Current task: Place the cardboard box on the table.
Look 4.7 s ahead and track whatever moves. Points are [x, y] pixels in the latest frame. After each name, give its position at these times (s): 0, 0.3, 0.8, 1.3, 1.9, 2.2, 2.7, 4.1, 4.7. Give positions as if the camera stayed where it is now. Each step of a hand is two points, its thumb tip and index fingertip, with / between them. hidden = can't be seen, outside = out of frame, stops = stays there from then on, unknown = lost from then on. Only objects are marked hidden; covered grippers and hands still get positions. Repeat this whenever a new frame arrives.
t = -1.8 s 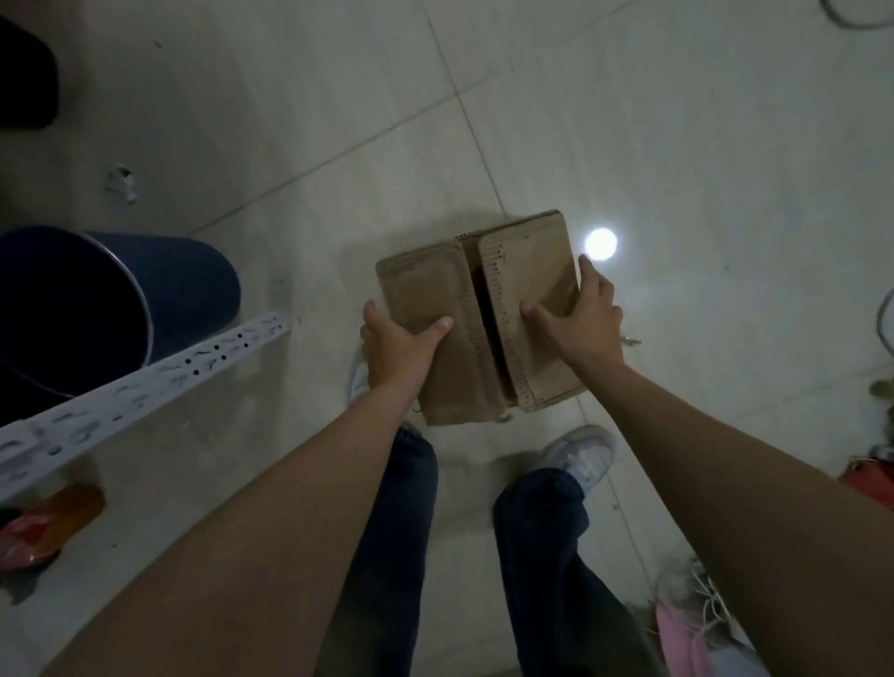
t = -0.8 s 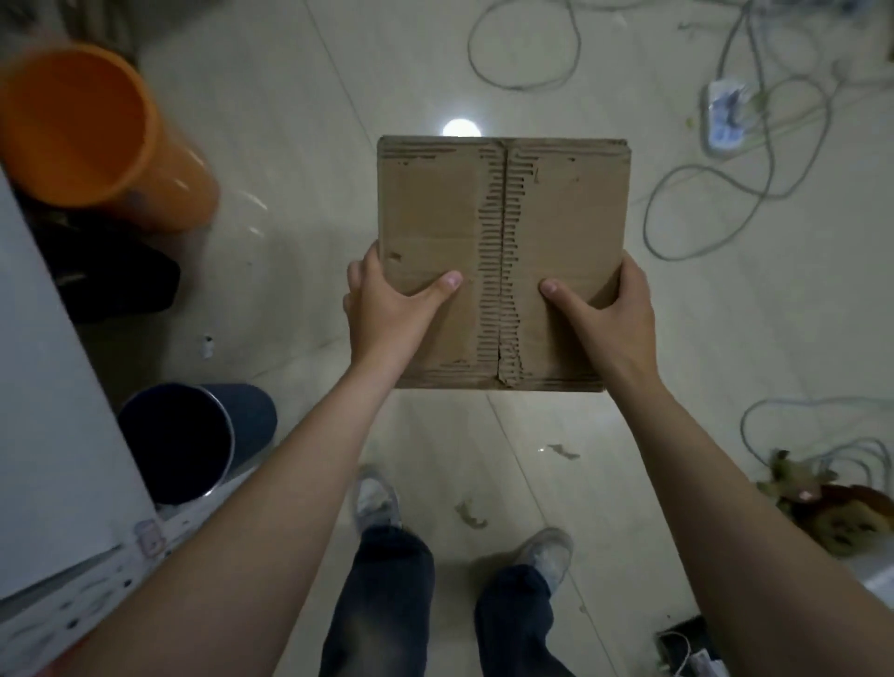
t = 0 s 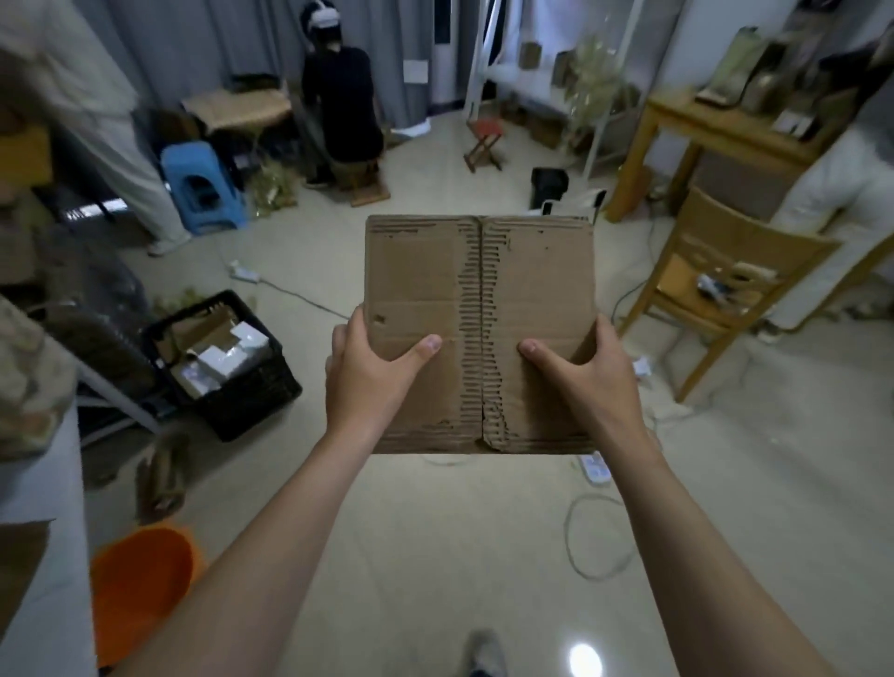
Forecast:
large brown cardboard box: [481, 335] [475, 179] [396, 126] [383, 73] [399, 26] [408, 18] outside outside outside
left hand: [435, 334]/[390, 305] [435, 176]/[388, 159] [369, 122]/[343, 119] [360, 68]/[344, 66] [384, 19]/[368, 18] [394, 14]/[387, 19] outside outside outside
right hand: [526, 340]/[565, 320] [511, 187]/[546, 170] [421, 130]/[451, 127] [404, 73]/[428, 76] [413, 30]/[433, 35] [422, 21]/[439, 25] outside outside outside

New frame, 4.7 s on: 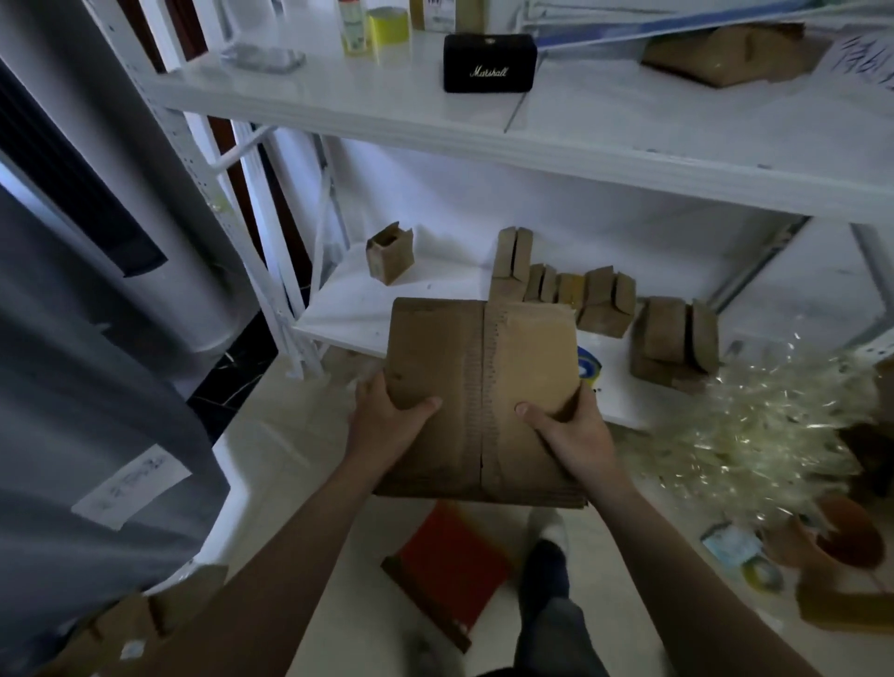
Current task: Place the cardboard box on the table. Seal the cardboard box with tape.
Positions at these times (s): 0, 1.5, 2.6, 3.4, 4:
large brown cardboard box: [482, 401] [469, 327] [473, 347] [488, 344] [491, 339]
left hand: [441, 393]/[400, 372] [456, 311]/[435, 293] [463, 322]/[460, 307] [482, 325]/[488, 309] [539, 330]/[531, 312]
right hand: [521, 402]/[562, 377] [477, 316]/[504, 299] [451, 360]/[469, 322] [500, 354]/[498, 321] [582, 369]/[585, 357]

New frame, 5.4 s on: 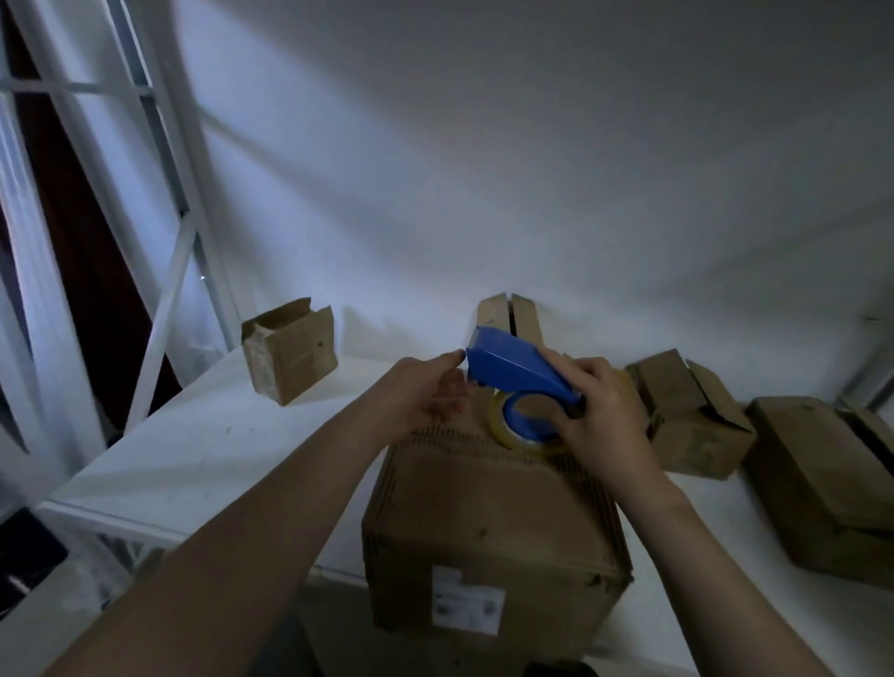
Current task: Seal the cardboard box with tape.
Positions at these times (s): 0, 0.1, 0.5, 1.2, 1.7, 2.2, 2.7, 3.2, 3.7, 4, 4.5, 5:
large brown cardboard box: [492, 516] [492, 516] [492, 516] [492, 516] [492, 516] [492, 516] [492, 516] [492, 516] [493, 519] [473, 522] [494, 526] [492, 527]
blue tape dispenser with tape roll: [524, 388] [524, 390] [509, 396] [485, 412] [514, 415] [491, 417] [479, 417] [478, 420] [474, 419] [479, 417] [486, 417] [547, 421]
left hand: [464, 358]/[468, 381] [468, 375]/[467, 388] [441, 393]/[437, 402] [400, 400]/[401, 414] [372, 404]/[373, 419] [348, 412]/[352, 427] [350, 419]/[358, 435] [384, 449]/[390, 457] [387, 454]/[379, 447] [374, 431]/[376, 403] [424, 461]/[432, 416] [420, 461]/[419, 416]
right hand: [544, 403]/[545, 341] [545, 408]/[543, 344] [534, 404]/[535, 346] [526, 421]/[512, 358] [556, 419]/[536, 363] [539, 418]/[516, 362] [537, 424]/[502, 366] [537, 426]/[505, 372] [534, 424]/[501, 371] [535, 424]/[506, 367] [536, 425]/[509, 370] [590, 439]/[587, 389]

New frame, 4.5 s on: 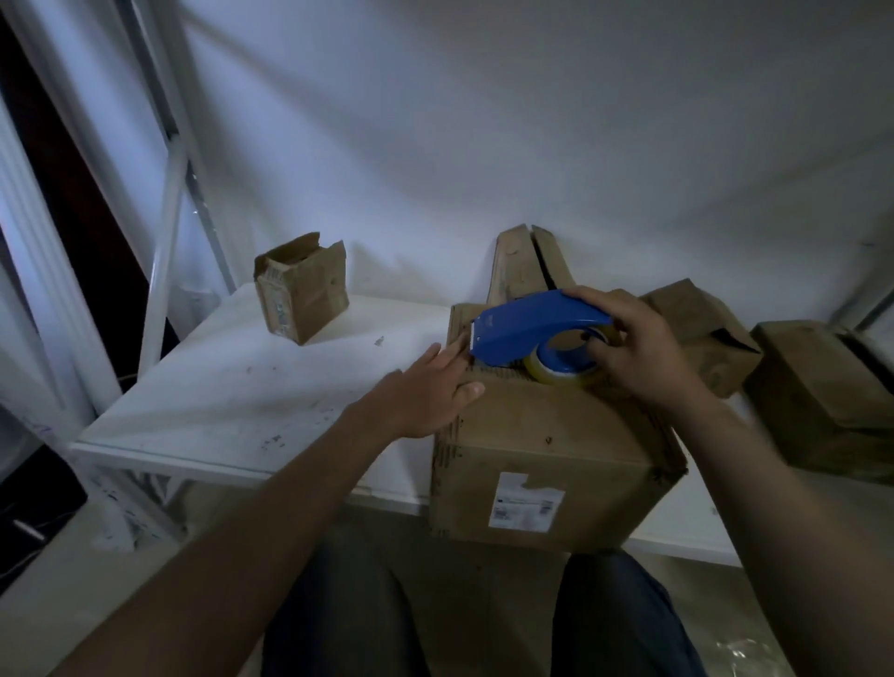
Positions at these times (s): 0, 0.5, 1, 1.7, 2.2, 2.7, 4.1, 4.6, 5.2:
large brown cardboard box: [552, 436] [551, 436] [467, 431] [476, 427] [473, 426] [473, 423] [456, 410] [407, 390] [414, 392]
blue tape dispenser with tape roll: [545, 335] [615, 338] [525, 327] [569, 339] [605, 345] [639, 355] [651, 382] [597, 368] [628, 383]
left hand: [482, 380]/[481, 340] [481, 380]/[467, 341] [447, 371]/[421, 329] [479, 380]/[441, 329] [480, 378]/[437, 331] [531, 395]/[486, 335] [581, 414]/[548, 347] [484, 371]/[477, 328] [480, 373]/[484, 330]
right hand: [590, 343]/[568, 288] [640, 354]/[642, 305] [554, 346]/[555, 295] [599, 347]/[582, 294] [623, 354]/[610, 299] [658, 365]/[643, 313] [671, 397]/[666, 345] [615, 386]/[607, 331] [651, 400]/[639, 347]

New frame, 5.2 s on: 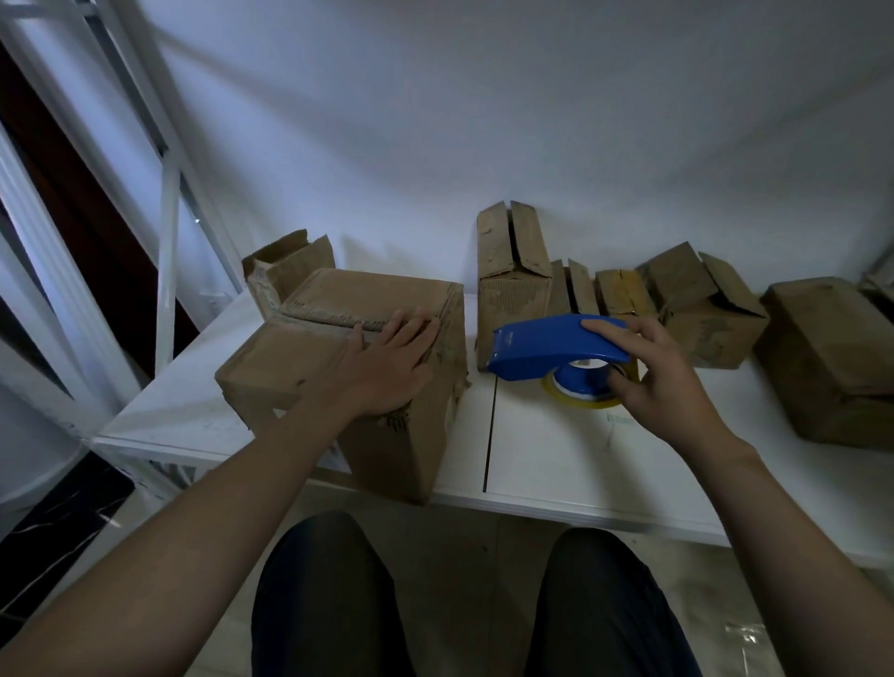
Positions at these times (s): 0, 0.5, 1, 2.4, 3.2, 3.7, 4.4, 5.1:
large brown cardboard box: [356, 377] [356, 376] [356, 374] [354, 374] [360, 356] [360, 355] [359, 355] [354, 360]
blue tape dispenser with tape roll: [564, 357] [533, 361] [541, 401] [529, 429] [529, 429] [529, 429] [562, 432] [498, 290]
left hand: [428, 355]/[435, 313] [434, 355]/[449, 322] [440, 355]/[448, 325] [352, 384]/[380, 355] [349, 386]/[353, 331] [391, 387]/[373, 326] [448, 363]/[437, 322] [390, 289]/[409, 313]
right hand: [609, 374]/[587, 318] [580, 361]/[541, 313] [589, 396]/[541, 359] [398, 369]/[387, 341] [378, 369]/[379, 343] [507, 382]/[478, 352] [575, 426]/[580, 401] [538, 306]/[555, 269]

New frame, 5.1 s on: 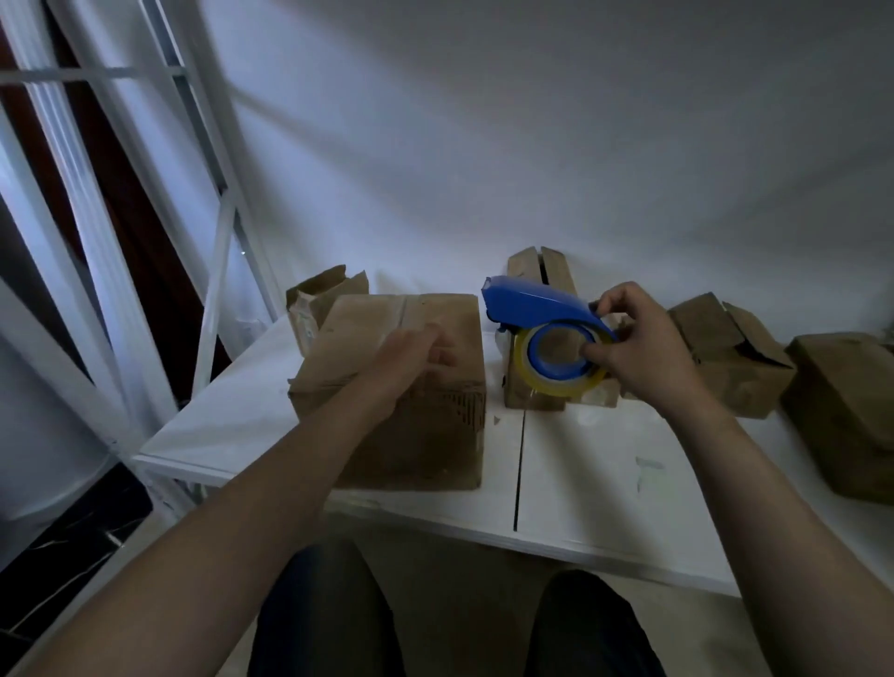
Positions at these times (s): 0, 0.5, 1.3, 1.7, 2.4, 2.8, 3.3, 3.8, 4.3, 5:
blue tape dispenser with tape roll: [550, 334] [500, 317] [435, 353] [472, 358] [456, 369] [453, 369] [453, 371] [450, 370] [449, 370] [517, 375]
left hand: [442, 327]/[456, 349] [423, 311]/[446, 331] [366, 340]/[367, 359] [260, 364]/[263, 379] [274, 378]/[277, 394] [283, 383]/[289, 397] [292, 383]/[294, 387] [374, 416]/[334, 359] [412, 419]/[381, 354] [417, 411]/[385, 351]
right hand: [581, 349]/[599, 315] [537, 337]/[552, 300] [488, 364]/[452, 306] [520, 369]/[484, 315] [502, 384]/[471, 329] [499, 383]/[470, 334] [491, 378]/[465, 336] [490, 379]/[463, 336] [497, 388]/[462, 333] [556, 391]/[529, 341]

